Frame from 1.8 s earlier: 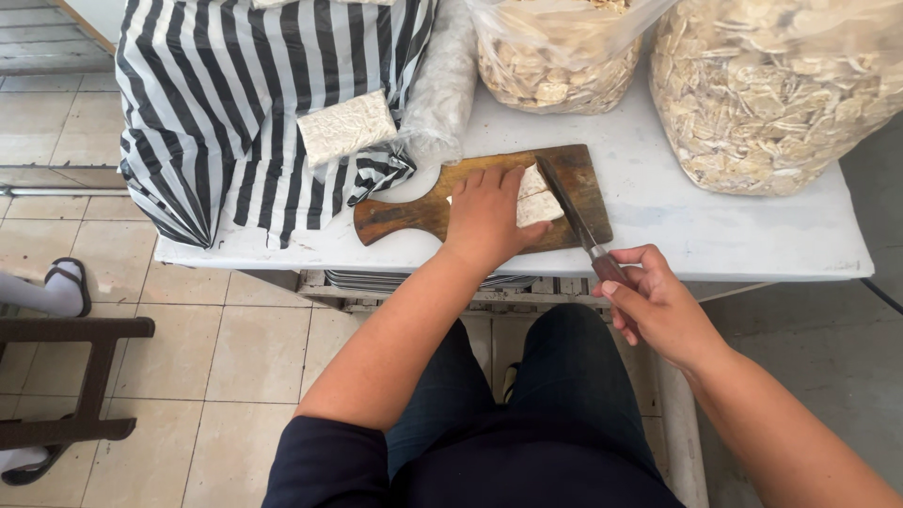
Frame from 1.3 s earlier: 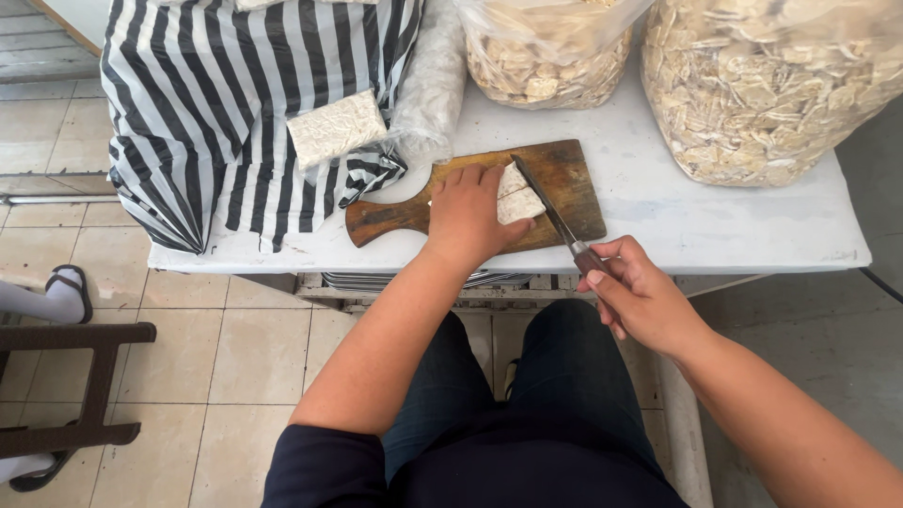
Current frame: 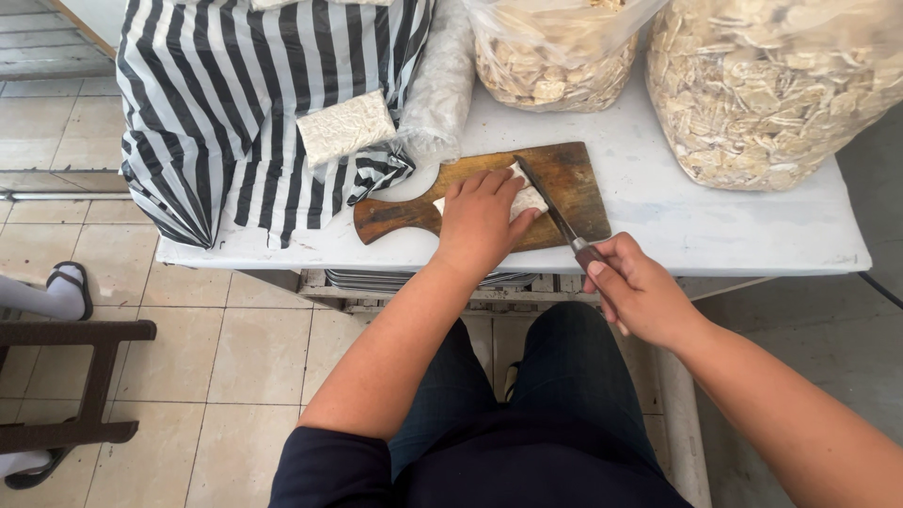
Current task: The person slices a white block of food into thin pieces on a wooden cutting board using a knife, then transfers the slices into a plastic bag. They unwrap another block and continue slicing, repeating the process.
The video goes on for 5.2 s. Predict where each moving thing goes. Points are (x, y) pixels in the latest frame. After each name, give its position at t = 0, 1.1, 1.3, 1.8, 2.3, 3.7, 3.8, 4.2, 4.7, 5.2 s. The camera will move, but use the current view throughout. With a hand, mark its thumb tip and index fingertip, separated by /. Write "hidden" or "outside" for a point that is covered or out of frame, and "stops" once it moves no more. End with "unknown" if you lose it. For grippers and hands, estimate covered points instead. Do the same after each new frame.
knife with brown handle: (570, 234) (573, 236) (561, 222) (592, 262) (583, 243) (578, 240) (583, 251) (583, 244) (578, 239) (584, 254)
white tempeh block, split lengthwise: (495, 202) (492, 200) (493, 200) (496, 199) (499, 200) (488, 201) (488, 201) (488, 201) (483, 198) (477, 196)
right hand: (595, 266)/(592, 263) (600, 267)/(599, 264) (583, 248)/(586, 246) (619, 297)/(621, 298) (608, 274)/(608, 273) (603, 268)/(605, 269) (607, 278)/(611, 279) (609, 274)/(607, 269) (600, 268)/(602, 267) (607, 282)/(612, 288)

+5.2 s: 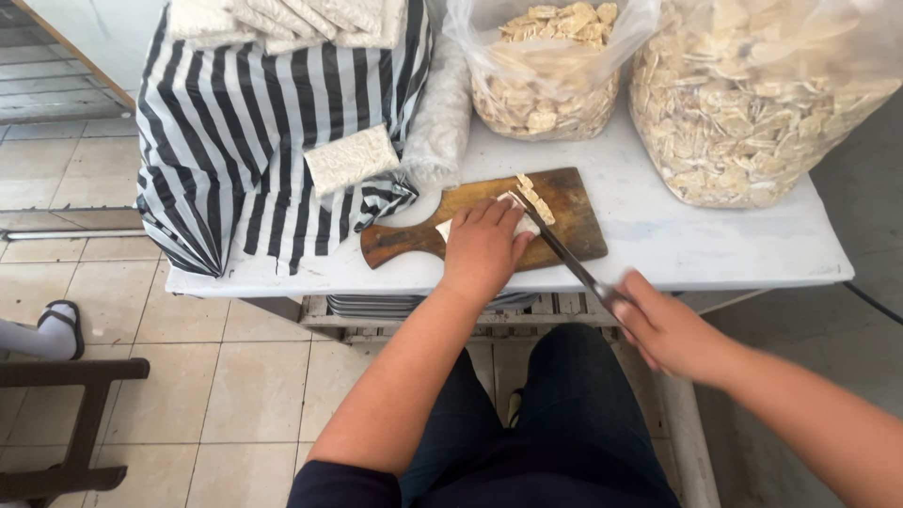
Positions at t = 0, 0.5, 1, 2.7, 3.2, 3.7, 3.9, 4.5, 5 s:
knife with brown handle: (587, 278) (581, 262) (583, 265) hidden hidden hidden hidden (564, 266) (590, 272)
left hand: (528, 239)/(519, 211) (526, 238)/(518, 211) (527, 238)/(517, 213) (495, 259)/(489, 253) (475, 261)/(461, 231) (490, 253)/(479, 223) (496, 240)/(488, 210) (498, 175)/(498, 170) (516, 179)/(531, 163)
right hand: (610, 306)/(616, 311) (605, 287)/(603, 288) (606, 290)/(608, 291) unknown

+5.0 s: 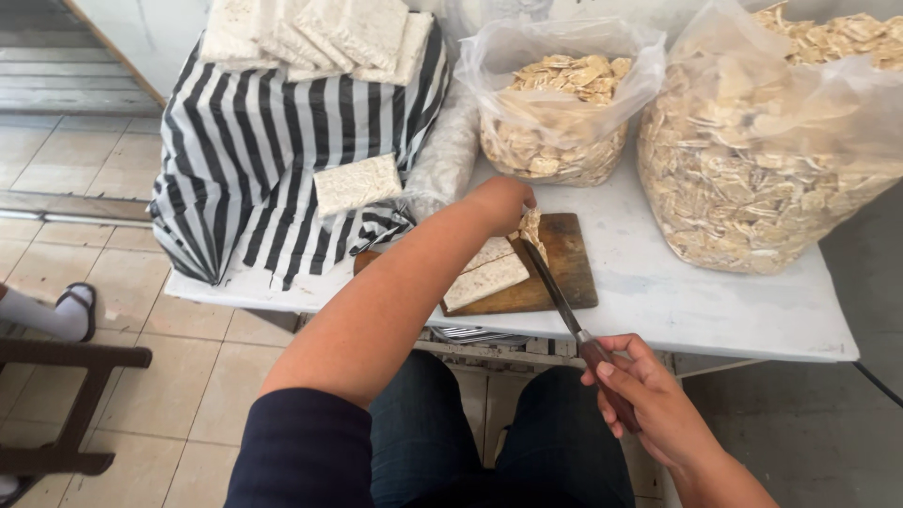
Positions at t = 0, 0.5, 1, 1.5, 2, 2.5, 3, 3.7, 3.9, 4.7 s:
knife with brown handle: (573, 323) (569, 322) (560, 320) (564, 320) (563, 315) (549, 314) (547, 312) (542, 302) (541, 301) (549, 321)
white tempeh block, split lengthwise: (483, 272) (483, 272) (483, 272) (483, 272) (483, 272) (476, 264) (483, 262) (474, 254) stops
left hand: (513, 220)/(530, 207) (528, 219)/(549, 212) (535, 213)/(553, 202) (536, 216)/(557, 211) (507, 242)/(505, 204) (480, 294)/(478, 233) (489, 290)/(482, 237) (493, 267)/(498, 244) stops
right hand: (603, 362)/(593, 350) (597, 358)/(588, 345) (588, 355)/(580, 343) (590, 352)/(583, 342) (589, 351)/(581, 339) (574, 347)/(569, 336) (569, 346)/(566, 334) (568, 334)/(564, 320) (568, 334)/(563, 322) (573, 355)/(567, 345)

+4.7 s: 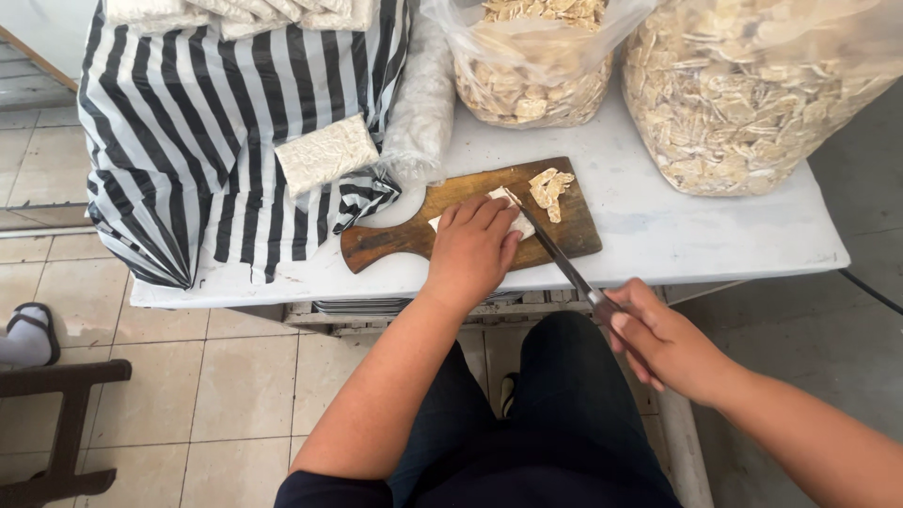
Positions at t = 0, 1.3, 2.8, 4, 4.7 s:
knife with brown handle: (580, 284) (568, 268) (581, 287) (588, 292) (566, 268)
right hand: (612, 314)/(601, 304) (597, 295)/(586, 288) (614, 317)/(603, 310) (619, 323)/(609, 316) (598, 296)/(588, 284)

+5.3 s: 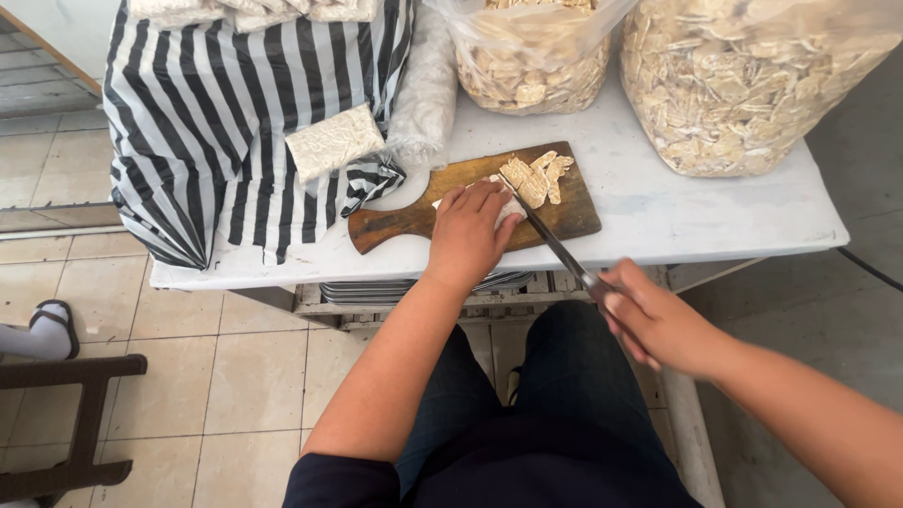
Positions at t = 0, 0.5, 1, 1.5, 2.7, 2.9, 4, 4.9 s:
knife with brown handle: (576, 268) (565, 241) (548, 237) (575, 265) (577, 264) (563, 247) (577, 264) (542, 233)
right hand: (607, 297)/(597, 288) (594, 269)/(587, 261) (572, 259)/(565, 253) (604, 288)/(595, 285) (604, 287)/(598, 284) (592, 272)/(585, 265) (603, 287)/(595, 283) (565, 257)/(558, 251)

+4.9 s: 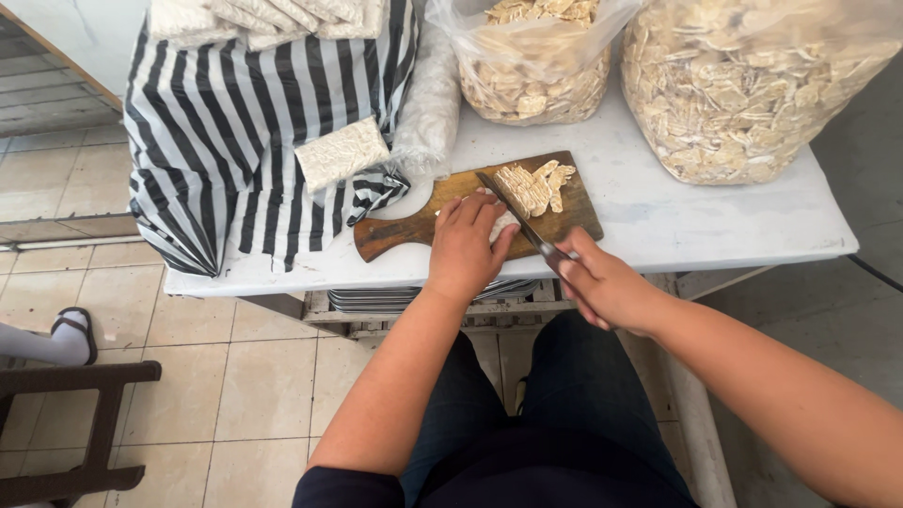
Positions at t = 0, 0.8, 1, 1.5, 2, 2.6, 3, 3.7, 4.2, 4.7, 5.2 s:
knife with brown handle: (542, 244) (565, 262) (559, 258) (579, 282) (564, 261) (546, 253) (570, 280) (555, 263) (553, 267) (552, 256) (539, 254)
right hand: (564, 268)/(558, 262) (596, 289)/(588, 280) (584, 282)/(577, 274) (608, 306)/(598, 301) (596, 288)/(587, 281) (566, 274)/(562, 268) (596, 307)/(588, 297) (584, 288)/(576, 279) (579, 291)/(574, 287) (580, 281)/(573, 272) (564, 277)/(559, 270)

